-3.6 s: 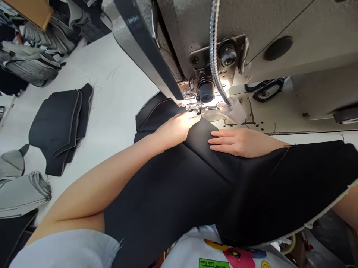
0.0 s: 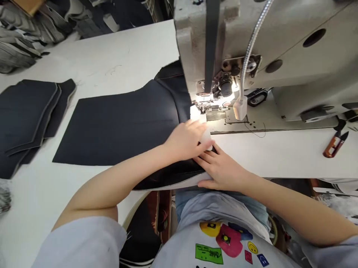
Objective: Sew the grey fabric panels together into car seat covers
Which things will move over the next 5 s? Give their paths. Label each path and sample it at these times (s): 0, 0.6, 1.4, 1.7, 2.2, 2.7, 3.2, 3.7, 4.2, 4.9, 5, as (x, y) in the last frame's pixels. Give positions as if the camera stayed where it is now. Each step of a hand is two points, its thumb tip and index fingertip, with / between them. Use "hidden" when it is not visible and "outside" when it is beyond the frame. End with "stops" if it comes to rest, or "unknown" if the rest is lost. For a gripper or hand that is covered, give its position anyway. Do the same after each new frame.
large black seat cover with grey backing: (148, 127) (162, 131) (161, 120) (161, 118) (163, 111) (163, 101) (163, 98) stops
narrow light grey fabric strip: (201, 127) (198, 120) (198, 115) (197, 112) hidden hidden hidden hidden hidden hidden hidden
left hand: (206, 140)/(203, 125) (199, 136)/(204, 124) (200, 127)/(202, 120) (198, 119)/(200, 119) (194, 137)/(194, 137) (212, 152)/(202, 140) (192, 125)/(184, 135) (196, 126)/(187, 136) (194, 117)/(197, 118) (199, 116)/(198, 120) (198, 115)/(196, 120)
right hand: (198, 184)/(191, 156) (207, 189)/(196, 165) (216, 161)/(205, 157) (215, 149)/(202, 146) (213, 134)/(203, 128) (210, 120)/(202, 118) (206, 116)/(200, 118) (206, 117)/(202, 117) (217, 130)/(204, 127) (194, 152)/(185, 136) (184, 153)/(179, 135)

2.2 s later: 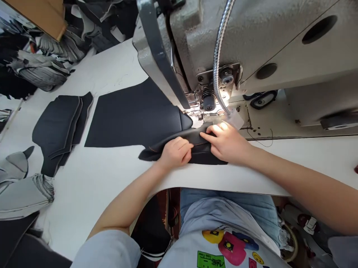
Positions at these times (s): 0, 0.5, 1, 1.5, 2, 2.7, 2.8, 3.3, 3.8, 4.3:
large black seat cover with grey backing: (157, 121) (154, 112) (151, 109) (150, 108) (153, 109) (158, 106) (159, 107) (158, 103) (158, 102) (161, 106)
left hand: (190, 146)/(192, 145) (210, 162)/(200, 148) (183, 136)/(179, 144) (187, 139)/(181, 146) (191, 124)/(195, 124) (197, 122)/(197, 126) stops
right hand: (210, 143)/(200, 135) (209, 127)/(201, 123) (204, 122)/(198, 123) (204, 123)/(201, 123) (215, 137)/(201, 135) (191, 161)/(182, 144) (181, 162)/(177, 143) (170, 167)/(170, 147) (171, 166)/(171, 147) (166, 163)/(161, 151)

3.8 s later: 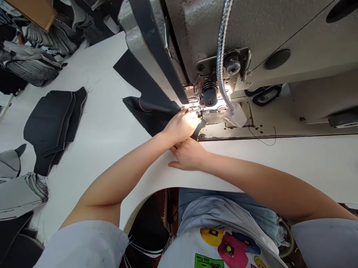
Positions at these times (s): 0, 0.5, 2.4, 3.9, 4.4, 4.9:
large black seat cover with grey backing: (154, 97) (158, 102) (152, 73) hidden (139, 126) (97, 108)
left hand: (192, 120)/(195, 125) (195, 120)/(195, 123) (182, 106)/(182, 96) unknown
right hand: (169, 165)/(169, 146) (164, 162)/(159, 149) (162, 131)/(155, 120) outside unknown

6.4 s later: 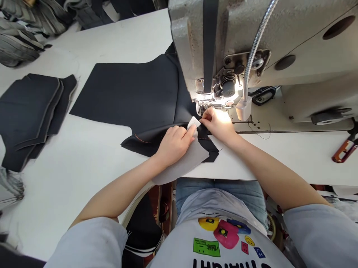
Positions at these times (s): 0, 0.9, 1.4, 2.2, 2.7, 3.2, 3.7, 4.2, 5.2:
large black seat cover with grey backing: (154, 100) (156, 100) (157, 97) (156, 99) (160, 99) (158, 99) (160, 100) (160, 99) (166, 102)
curved grey fabric panel: (183, 158) (187, 154) (184, 153) (193, 151) (195, 149) (198, 150) (198, 153) (200, 149) (204, 152)
left hand: (194, 138)/(195, 127) (200, 129)/(204, 120) (200, 128)/(202, 121) (203, 123)/(203, 119) (204, 120)/(204, 118) (206, 121)/(204, 117) (204, 125)/(204, 116) (203, 121)/(205, 115) (228, 135)/(212, 120)
right hand: (203, 120)/(202, 120) (214, 135)/(205, 133) (203, 154)/(205, 152) (215, 143)/(213, 149) (219, 141)/(216, 147) (224, 138)/(219, 145) (225, 140)/(222, 147) (225, 138)/(221, 144) (211, 148)/(204, 151)

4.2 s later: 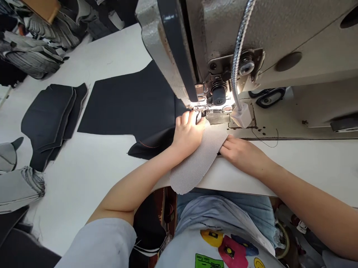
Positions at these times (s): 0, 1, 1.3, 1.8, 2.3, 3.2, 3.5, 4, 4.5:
large black seat cover with grey backing: (150, 108) (154, 110) (154, 110) (156, 110) (154, 107) (152, 89) (153, 84) (151, 73) (149, 73)
curved grey fabric panel: (199, 156) (203, 159) (192, 155) (190, 157) (183, 157) (178, 123) (179, 120) (172, 114) (171, 116)
left hand: (201, 126)/(204, 119) (228, 142)/(212, 125) (210, 143)/(210, 133) (209, 142)/(211, 133) (207, 136)/(212, 129) (193, 132)/(202, 131) (194, 129)/(207, 131) (198, 123)/(201, 126) (199, 126)/(204, 127)
right hand: (225, 146)/(221, 152) (211, 155)/(204, 157) (209, 156)/(205, 160) (208, 156)/(205, 161) (207, 153)/(199, 157) (178, 167)/(179, 151) (175, 165)/(173, 147) (183, 159)/(176, 148) (212, 134)/(207, 130)

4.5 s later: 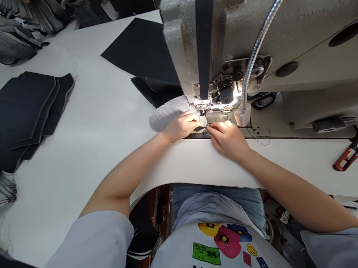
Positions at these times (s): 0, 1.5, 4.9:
large black seat cover with grey backing: (152, 69) (152, 51) (162, 115)
curved grey fabric panel: (172, 113) (181, 97) hidden
left hand: (199, 124)/(204, 126) (181, 101)/(177, 91) (175, 138)/(200, 127)
right hand: (212, 132)/(206, 128) (211, 132)/(205, 126) (245, 196)/(238, 193)

